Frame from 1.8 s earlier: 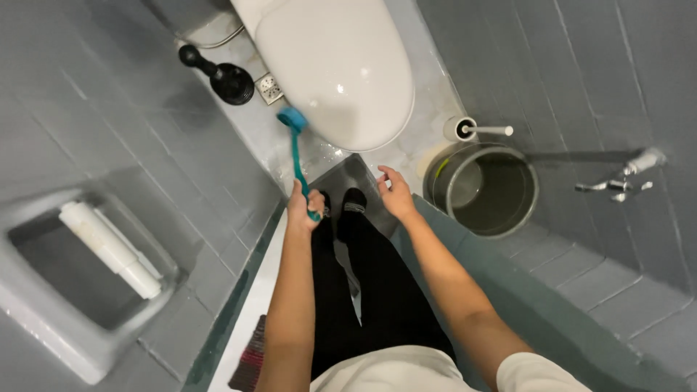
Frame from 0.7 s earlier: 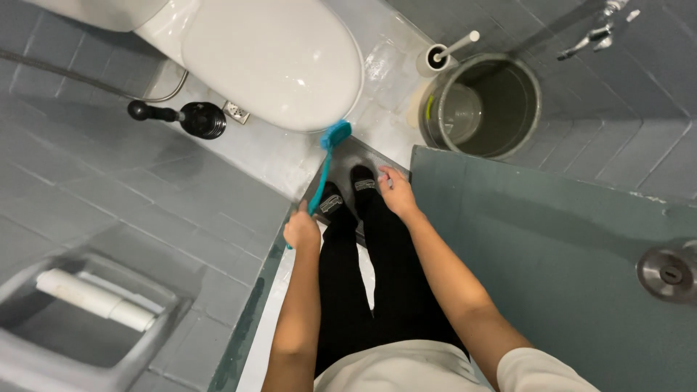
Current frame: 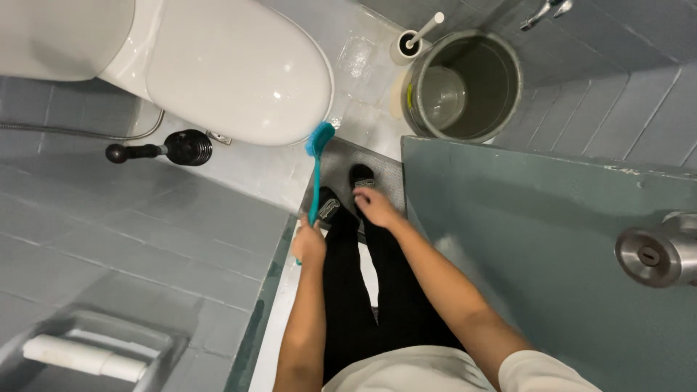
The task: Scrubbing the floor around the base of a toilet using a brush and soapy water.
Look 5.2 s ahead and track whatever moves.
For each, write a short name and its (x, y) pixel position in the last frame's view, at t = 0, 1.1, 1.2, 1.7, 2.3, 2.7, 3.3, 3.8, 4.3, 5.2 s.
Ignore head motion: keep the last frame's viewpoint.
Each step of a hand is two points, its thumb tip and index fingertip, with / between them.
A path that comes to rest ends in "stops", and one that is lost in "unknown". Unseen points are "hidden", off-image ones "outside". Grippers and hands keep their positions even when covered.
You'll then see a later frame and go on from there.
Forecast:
teal long-handled scrub brush: (317, 180) (345, 138) (341, 160) (353, 150) (315, 168) (332, 163) (291, 145) (358, 164) (355, 139) (336, 108)
left hand: (317, 223)/(305, 217) (315, 194)/(317, 191) (314, 195)/(317, 193) (301, 206)/(303, 203) (299, 210)/(301, 206) (300, 208)/(300, 202) (296, 209)/(296, 203) (294, 204)/(296, 199) (295, 194)/(297, 190) (291, 171)/(293, 168)
right hand: (357, 200)/(354, 193) (362, 165)/(359, 162) (357, 186)/(352, 192) (369, 183)/(369, 179) (360, 186)/(338, 178) (380, 184)/(357, 173) (337, 178)/(320, 161) (393, 186)/(386, 175) (371, 163)/(369, 162) (350, 132)/(352, 132)

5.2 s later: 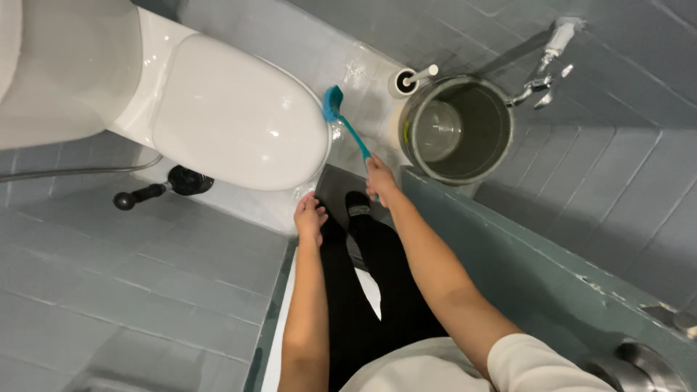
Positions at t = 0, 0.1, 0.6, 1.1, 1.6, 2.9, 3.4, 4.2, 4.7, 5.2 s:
teal long-handled scrub brush: (354, 134) (357, 146) (343, 108) (332, 106) (356, 113) (360, 109) (303, 62) (317, 140) (337, 180) (394, 93)
left hand: (311, 198)/(313, 194) (313, 195)/(314, 190) (299, 185)/(301, 180) (296, 179)/(299, 175) (297, 177)/(300, 173) (297, 175)/(299, 172) (283, 172)/(285, 168) (292, 177)/(294, 172) (308, 189)/(309, 183) (322, 202)/(323, 196)
right hand: (369, 158)/(370, 156) (373, 171)/(374, 170) (354, 141)/(360, 134) (349, 146)/(353, 134) (380, 146)/(381, 144) (386, 134)/(386, 137) (325, 91)/(327, 84) (361, 167)/(353, 149) (387, 192)/(371, 177) (432, 136)/(428, 114)

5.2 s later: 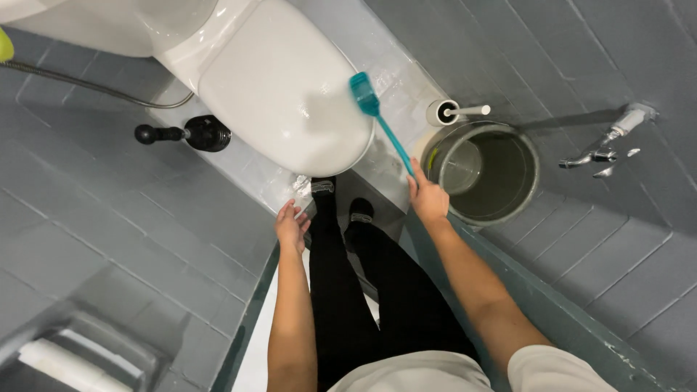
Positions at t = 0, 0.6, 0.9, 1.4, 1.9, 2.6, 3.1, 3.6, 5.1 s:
teal long-handled scrub brush: (388, 131) (379, 167) (363, 168) (328, 154) (321, 174) (353, 158) (355, 123) (333, 120) (317, 59)
left hand: (290, 205)/(292, 200) (298, 204)/(301, 199) (293, 201)/(296, 195) (292, 202)/(295, 198) (308, 198)/(308, 191) (331, 198)/(331, 191) (343, 168)/(335, 163) (335, 172)/(330, 168) (318, 162)/(316, 157)
right hand: (408, 180)/(411, 160) (413, 212)/(412, 194) (403, 205)/(398, 189) (371, 192)/(367, 173) (361, 203)/(358, 188) (392, 188)/(384, 169) (394, 158)/(388, 138) (374, 155)/(369, 135) (348, 108)/(347, 82)

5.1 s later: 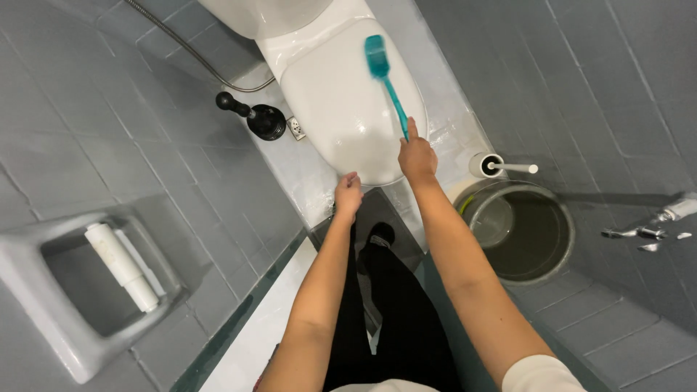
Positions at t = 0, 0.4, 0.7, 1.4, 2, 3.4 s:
teal long-handled scrub brush: (392, 93) (373, 97) (348, 117) (377, 65) (414, 64) (464, 134)
left hand: (356, 179)/(354, 175) (356, 167)/(353, 160) (354, 165)/(353, 159) (356, 158)/(355, 151) (357, 149)/(355, 140) (375, 205)/(371, 192)
right hand: (403, 141)/(409, 120) (407, 139)/(405, 122) (385, 147)/(378, 129) (403, 111)/(402, 88) (426, 117)/(431, 94) (445, 172)/(434, 175)

